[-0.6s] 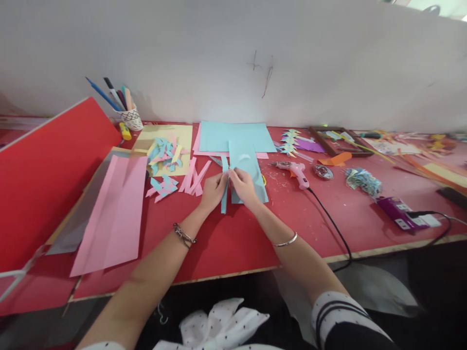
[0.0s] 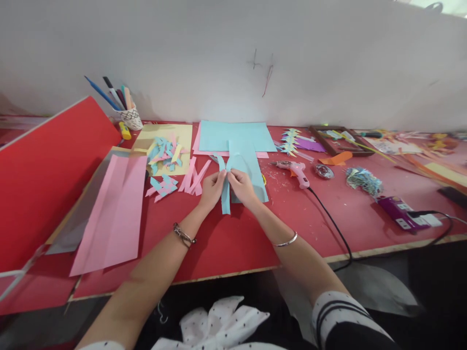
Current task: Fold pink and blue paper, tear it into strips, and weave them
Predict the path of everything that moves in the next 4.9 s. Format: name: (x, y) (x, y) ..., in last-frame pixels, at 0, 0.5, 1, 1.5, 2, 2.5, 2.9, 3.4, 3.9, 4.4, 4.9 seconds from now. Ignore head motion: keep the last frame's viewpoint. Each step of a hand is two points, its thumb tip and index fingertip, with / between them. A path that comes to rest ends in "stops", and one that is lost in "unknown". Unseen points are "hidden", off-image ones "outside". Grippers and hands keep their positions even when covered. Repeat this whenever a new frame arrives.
light blue paper strip: (228, 179) (228, 178) (230, 172) (232, 166) (234, 165) (229, 164) stops
light blue paper strip: (223, 178) (223, 176) (217, 170) (223, 166) (218, 163) (222, 161) (224, 160) (218, 160) (220, 159) (218, 159) (222, 158)

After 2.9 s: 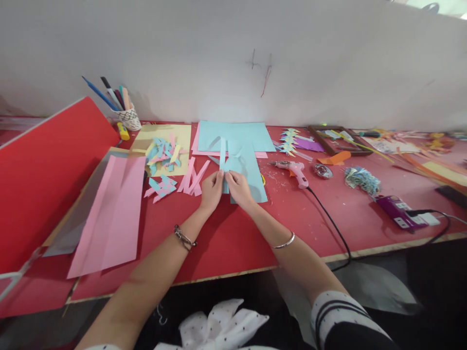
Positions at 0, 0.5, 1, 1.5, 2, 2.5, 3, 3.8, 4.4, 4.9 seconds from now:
light blue paper strip: (228, 163) (226, 164) (227, 164) (229, 162) (228, 162) (229, 161) (226, 162) (225, 180) (240, 188) (243, 186)
light blue paper strip: (223, 160) (216, 160) (219, 159) (217, 160) (220, 158) (216, 158) (213, 160) (218, 176) stops
left hand: (226, 169)/(220, 186) (224, 169)/(220, 185) (223, 170)/(219, 185) (222, 168)/(221, 183) (225, 169)/(221, 187) (223, 166)/(217, 186) (219, 165)/(217, 184) (217, 197)/(202, 208) (229, 208)/(224, 224) (226, 197)/(222, 210)
right hand: (226, 172)/(232, 183) (226, 173)/(231, 184) (224, 173)/(231, 185) (227, 172)/(231, 184) (224, 173)/(232, 185) (225, 172)/(230, 184) (225, 170)/(230, 185) (228, 165)/(214, 165) (245, 163)/(240, 169) (264, 182)/(259, 179)

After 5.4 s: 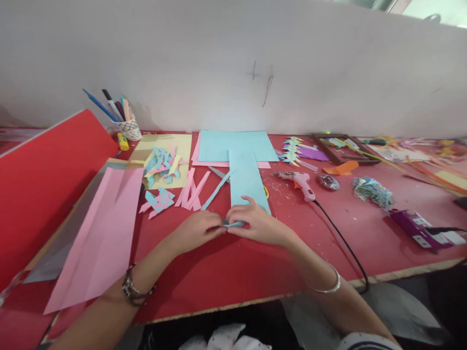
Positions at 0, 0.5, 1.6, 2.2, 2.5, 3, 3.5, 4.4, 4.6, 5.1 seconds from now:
light blue paper strip: (233, 225) (226, 213) (227, 212) (228, 214) (227, 211) (225, 202) (226, 196) (228, 197) (231, 213) (228, 214)
left hand: (226, 226)/(222, 235) (217, 208)/(221, 204) (222, 212)/(225, 216) (222, 213)/(223, 219) (218, 210)/(220, 215) (205, 201)/(206, 206) (200, 196)/(201, 202) (207, 203)/(209, 208) (220, 215)/(222, 221) (223, 220)/(228, 216)
right hand: (227, 229)/(231, 231) (233, 210)/(234, 220) (232, 211)/(237, 219) (227, 213)/(227, 217) (233, 206)/(233, 218) (245, 196)/(251, 209) (251, 190)/(253, 193) (250, 194)/(249, 180) (229, 213)/(223, 209) (227, 213)/(226, 221)

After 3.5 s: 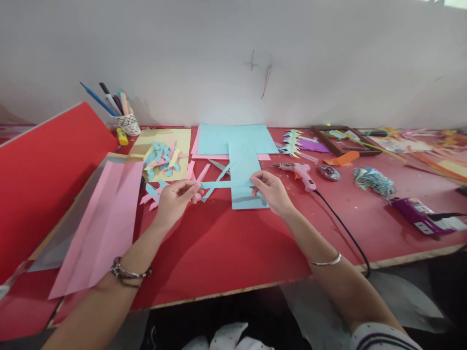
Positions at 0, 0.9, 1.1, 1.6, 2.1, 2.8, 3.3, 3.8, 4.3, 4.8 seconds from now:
light blue paper strip: (226, 185) (228, 186) (230, 202) (228, 203) (230, 203) (225, 190) (227, 184) (227, 180) (226, 181) (224, 197)
left hand: (200, 185)/(201, 191) (207, 192)/(209, 197) (220, 203)/(223, 210) (223, 208)/(228, 205) (221, 202)/(224, 210) (203, 188)/(207, 195) (200, 185)/(201, 194) (197, 184)/(198, 191) (194, 183)/(197, 190) (181, 180)/(183, 178)
right hand: (251, 178)/(253, 182) (250, 183)/(248, 169) (229, 202)/(223, 199) (228, 201)/(226, 210) (227, 205)/(227, 209) (241, 190)/(241, 199) (248, 184)/(254, 191) (254, 178)/(255, 184) (255, 182)/(259, 191) (256, 191)/(263, 197)

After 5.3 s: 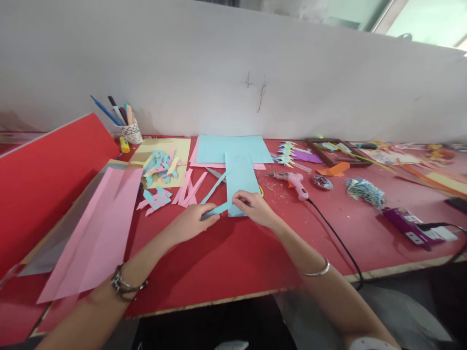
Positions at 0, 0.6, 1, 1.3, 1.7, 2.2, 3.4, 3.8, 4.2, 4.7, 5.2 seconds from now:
light blue paper strip: (217, 210) (204, 218) (204, 218) (213, 227) (209, 224) (213, 226) (200, 225) stops
light blue paper strip: (215, 187) (222, 173) (240, 186) (246, 175) (257, 190) (240, 197) (223, 209) (221, 211) (222, 203) (224, 202) (223, 200)
left hand: (220, 217)/(217, 222) (214, 184)/(214, 188) (232, 198)/(231, 212) (230, 211)/(232, 225) (228, 211)/(230, 224) (223, 205)/(229, 223) (219, 207)/(216, 217) (220, 213)/(217, 220) (217, 202)/(215, 208) stops
right hand: (233, 201)/(235, 206) (239, 201)/(237, 206) (239, 190)/(234, 193) (244, 187)/(247, 192) (239, 201)/(240, 203) (244, 200)/(241, 203) (229, 209)/(233, 217) (225, 214)/(223, 214) (229, 207)/(229, 217) (226, 210)/(220, 198) (229, 204)/(223, 200)

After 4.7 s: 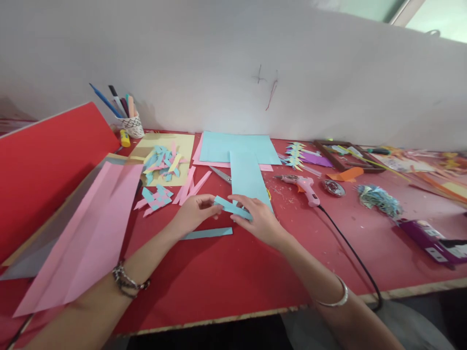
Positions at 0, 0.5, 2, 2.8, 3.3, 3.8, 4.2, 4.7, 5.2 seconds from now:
light blue paper strip: (232, 208) (231, 205) (229, 206) (229, 208) (230, 209) (231, 209) (230, 207) (223, 196) (221, 190)
left hand: (225, 206)/(222, 210) (226, 208)/(223, 212) (224, 204)/(228, 214) (226, 207)/(228, 212) (226, 207)/(228, 214) (227, 206)/(229, 217) (224, 202)/(228, 212) (207, 187)/(210, 197) (196, 182)/(199, 189)
right hand: (232, 215)/(226, 201) (236, 209)/(229, 203) (232, 209)/(236, 219) (233, 210)/(235, 219) (230, 215)/(232, 207) (230, 213)/(230, 220) (233, 212)/(237, 226) (241, 203)/(240, 214) (244, 199)/(243, 206)

